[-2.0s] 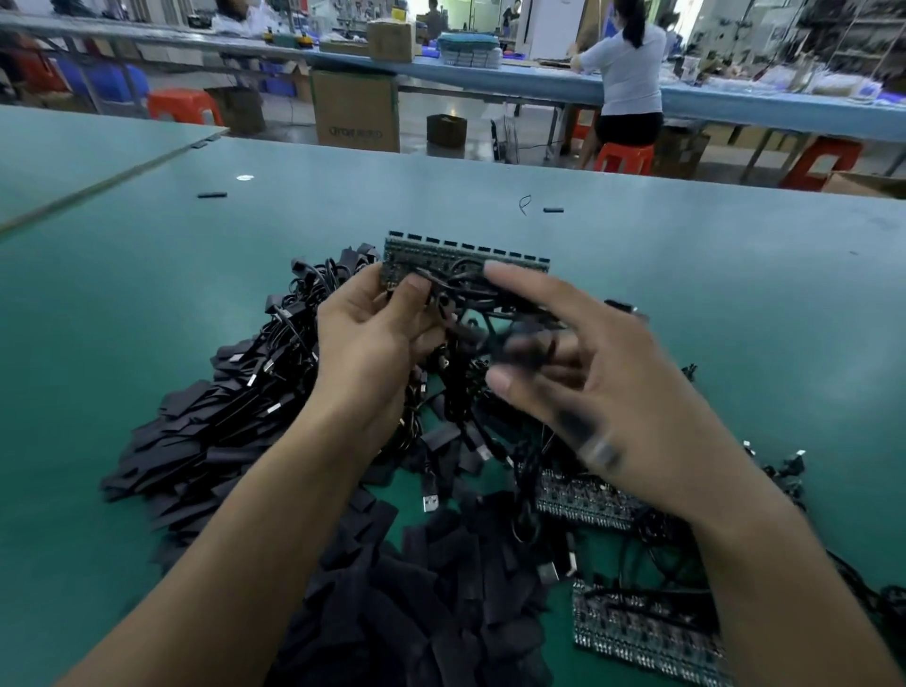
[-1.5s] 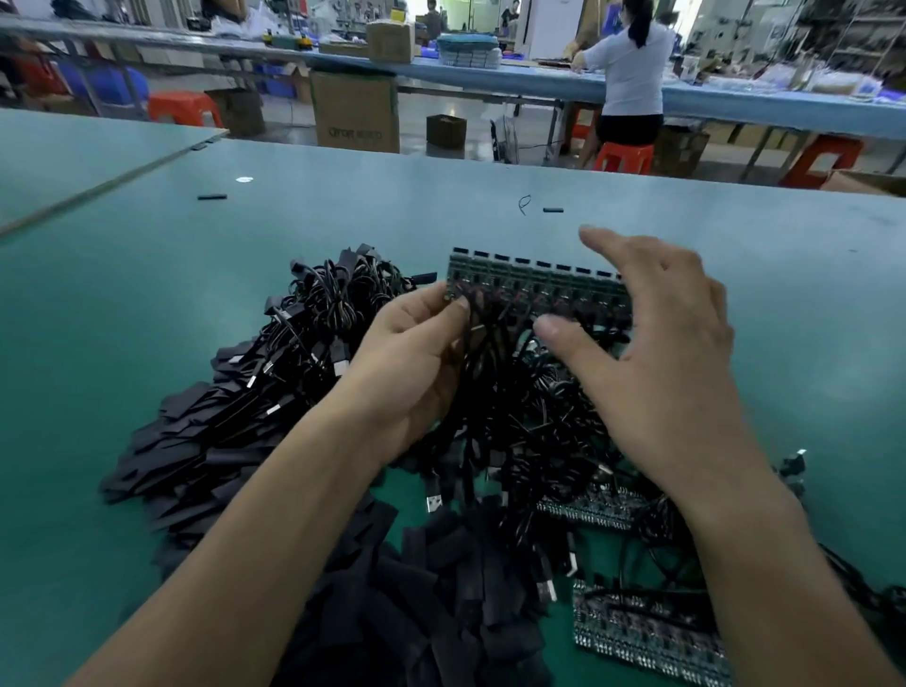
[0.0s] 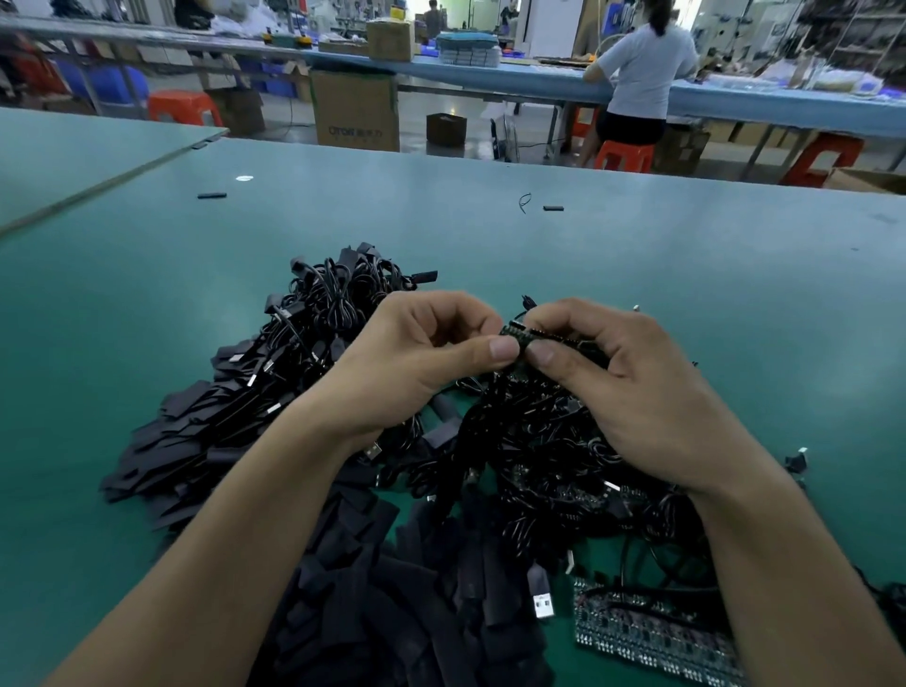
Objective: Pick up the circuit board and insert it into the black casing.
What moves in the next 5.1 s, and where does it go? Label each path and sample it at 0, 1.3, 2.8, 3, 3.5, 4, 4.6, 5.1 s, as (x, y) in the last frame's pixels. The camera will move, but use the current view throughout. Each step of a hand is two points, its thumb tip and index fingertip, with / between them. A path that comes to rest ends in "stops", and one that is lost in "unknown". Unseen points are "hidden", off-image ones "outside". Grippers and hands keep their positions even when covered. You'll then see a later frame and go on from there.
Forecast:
long green circuit board panel with cables: (566, 347) (575, 381) (740, 428) stops
small circuit board with black cable: (511, 334) (391, 208) (410, 216) (449, 247) (486, 275) (506, 280) stops
flat black casing sleeve: hidden hidden hidden (469, 308) (548, 286) (567, 287) stops
left hand: (511, 354)/(501, 354) (375, 225)/(405, 202) (388, 220)/(387, 203) (425, 254)/(429, 233) (464, 281)/(467, 269) (480, 281)/(482, 280) (479, 286)/(479, 291) (479, 288)/(479, 295)
right hand: (524, 342)/(505, 347) (584, 349)/(573, 358) (434, 352)/(422, 356) (481, 306)/(463, 301) (512, 289)/(537, 256) (540, 279)/(553, 250) (536, 277)/(553, 250) (536, 285)/(552, 257)

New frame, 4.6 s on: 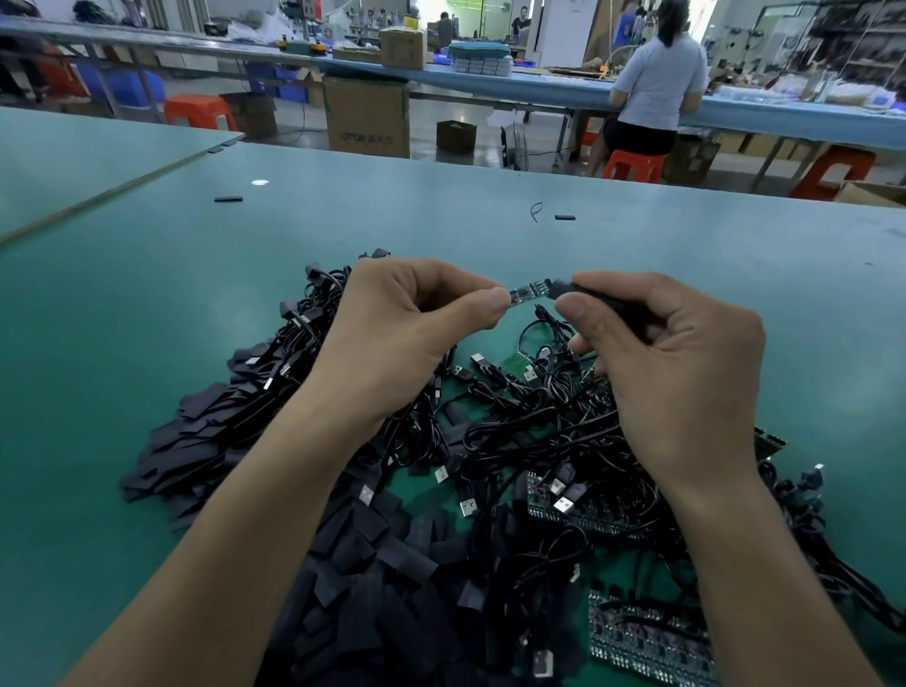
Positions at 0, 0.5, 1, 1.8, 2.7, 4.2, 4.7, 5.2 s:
small circuit board with black cable: (529, 293) (530, 296) (530, 303) (534, 315) (538, 316) (537, 318) (537, 317) (533, 324)
flat black casing sleeve: (590, 299) (591, 301) (589, 309) (583, 322) (590, 318) (589, 327) (589, 332) (577, 339)
left hand: (501, 296)/(501, 301) (501, 298)/(501, 305) (509, 310)/(510, 307) (522, 309)/(500, 328) (521, 316)/(520, 336) (521, 321)/(507, 349) stops
right hand: (561, 289)/(579, 263) (560, 296)/(577, 270) (552, 306)/(577, 257) (549, 318)/(550, 301) (562, 309)/(562, 298) (542, 334)/(555, 288) (536, 327)/(548, 303) (527, 343)/(540, 304)

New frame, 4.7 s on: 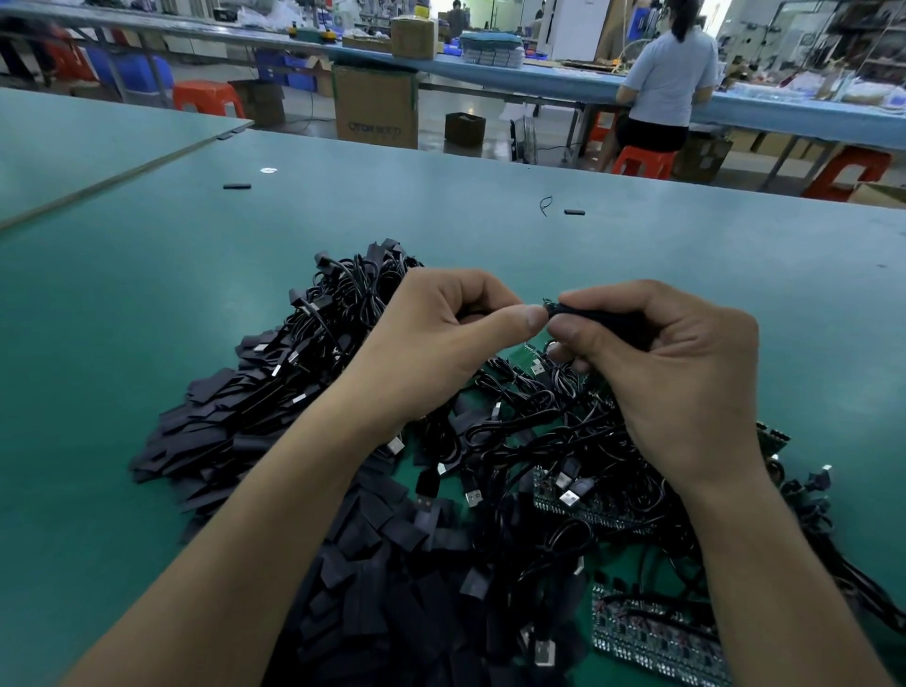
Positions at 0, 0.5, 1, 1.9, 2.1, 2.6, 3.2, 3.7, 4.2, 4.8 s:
long green circuit board panel with cables: (770, 438) (770, 438) (770, 438) (770, 438) (770, 438) (770, 438) (679, 383) (632, 355) (605, 330) (603, 345)
small circuit board with black cable: (551, 307) (546, 314) (537, 295) (545, 299) (546, 306) (556, 323) (500, 241) hidden hidden hidden
flat black casing sleeve: (603, 323) (591, 329) (584, 290) (581, 278) (591, 282) (590, 306) (540, 250) hidden hidden hidden
small circuit board with black cable: hidden hidden hidden hidden hidden hidden hidden hidden (559, 320) (540, 329)
left hand: (537, 311)/(517, 341) (538, 310)/(518, 344) (515, 294)/(534, 314) (538, 305)/(543, 321) (526, 384)/(515, 372) (504, 352)/(482, 346) (463, 246)/(441, 258) (409, 256)/(389, 247) (584, 342)/(561, 341) (537, 345)/(531, 339)
right hand: (549, 317)/(562, 293) (540, 333)/(554, 293) (568, 295)/(615, 236) (603, 270)/(618, 251) (613, 271)/(628, 262) (607, 283)/(615, 281) (580, 291)/(586, 305) (584, 363)/(585, 344) (551, 331)/(587, 316) (552, 337)/(546, 336)

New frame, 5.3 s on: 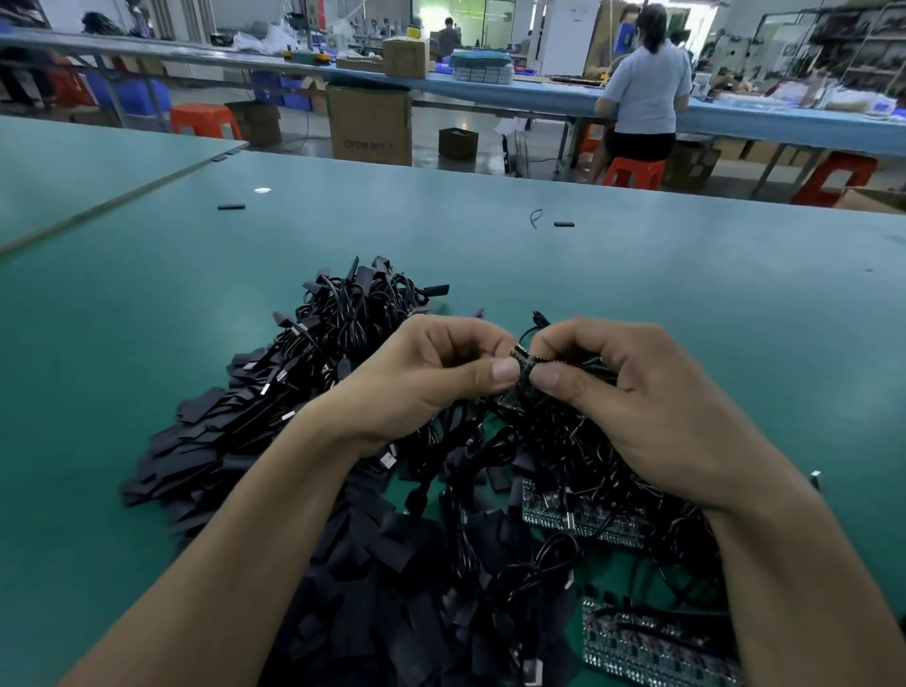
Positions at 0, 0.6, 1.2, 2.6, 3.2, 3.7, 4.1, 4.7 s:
long green circuit board panel with cables: (573, 371) (745, 430) stops
small circuit board with black cable: (520, 358) (365, 210) (336, 190) (426, 234) (493, 295) (514, 298) (526, 307) (531, 312)
flat black casing sleeve: hidden hidden hidden hidden (567, 309) (587, 309) (590, 314) (587, 318)
left hand: (515, 372)/(514, 377) (366, 209)/(366, 215) (325, 181)/(346, 206) (409, 245)/(422, 235) (471, 293)/(487, 289) (485, 315)/(504, 287) (498, 318)/(510, 308) (500, 322)/(514, 313)
right hand: (524, 366)/(521, 373) (553, 359)/(543, 300) (324, 527)/(293, 492) (418, 462)/(388, 455) (563, 300)/(567, 301) (554, 306)/(575, 251) (549, 320)/(574, 280) (557, 318)/(569, 286)

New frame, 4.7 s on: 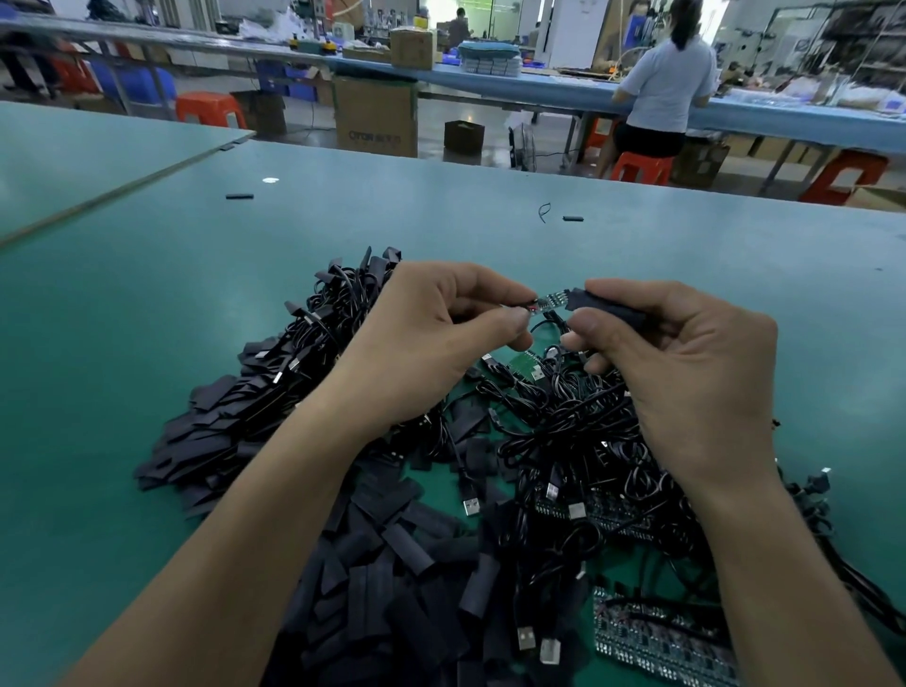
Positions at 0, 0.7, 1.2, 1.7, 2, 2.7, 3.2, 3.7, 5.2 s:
long green circuit board panel with cables: (766, 422) (766, 422) (766, 422) (766, 422) (766, 422) (766, 422) (687, 381) (633, 354) (640, 322)
small circuit board with black cable: (548, 303) (546, 316) (542, 339) (542, 328) (536, 337) (541, 316) (456, 274) hidden hidden
flat black casing sleeve: (606, 309) (604, 320) (588, 340) (597, 330) (581, 338) (575, 293) (480, 254) hidden hidden
left hand: (516, 313)/(531, 303) (513, 323)/(533, 313) (533, 348)/(500, 340) (522, 336)/(519, 359) (524, 345)/(524, 365) (531, 326)/(540, 344) (480, 311)/(450, 273) (402, 260)/(385, 263) (454, 248)/(466, 270)
right hand: (576, 308)/(588, 277) (571, 326)/(582, 286) (549, 343)/(549, 322) (561, 336)/(563, 307) (549, 344)/(551, 299) (582, 291)/(598, 250) (608, 312)/(622, 266) (602, 368)/(615, 348) (603, 324)/(618, 333)

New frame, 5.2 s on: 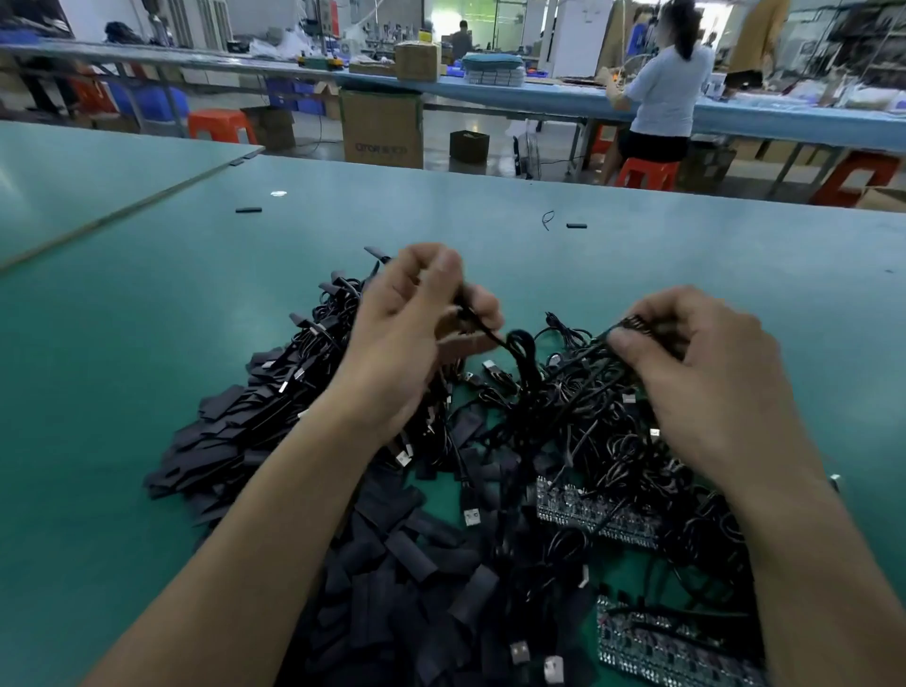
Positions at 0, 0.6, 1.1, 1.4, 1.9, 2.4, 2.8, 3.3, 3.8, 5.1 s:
long green circuit board panel with cables: (637, 330) (665, 370) (686, 400) (686, 400) (686, 400) hidden hidden hidden hidden hidden
small circuit board with black cable: (450, 288) (320, 251) (381, 200) (396, 197) (477, 268) (525, 357) (532, 335) (548, 324) (549, 326) (553, 347)
flat black casing sleeve: hidden hidden hidden hidden (516, 369) (590, 331) (596, 332) (607, 325) (605, 328) (586, 350)
left hand: (454, 260)/(465, 282) (330, 204)/(355, 184) (369, 219)/(383, 208) (388, 215)/(387, 200) (458, 279)/(459, 269) (503, 365)/(500, 355) (508, 348)/(513, 339) (525, 341)/(529, 336) (527, 342)/(532, 337) (530, 344)/(536, 344)
right hand: (602, 332)/(616, 341) (618, 366)/(595, 305) (381, 536)/(426, 526) (399, 515)/(413, 516) (485, 369)/(490, 375) (565, 335)/(567, 309) (582, 330)/(574, 311) (588, 315)/(588, 310) (580, 332)/(577, 298) (588, 357)/(569, 343)

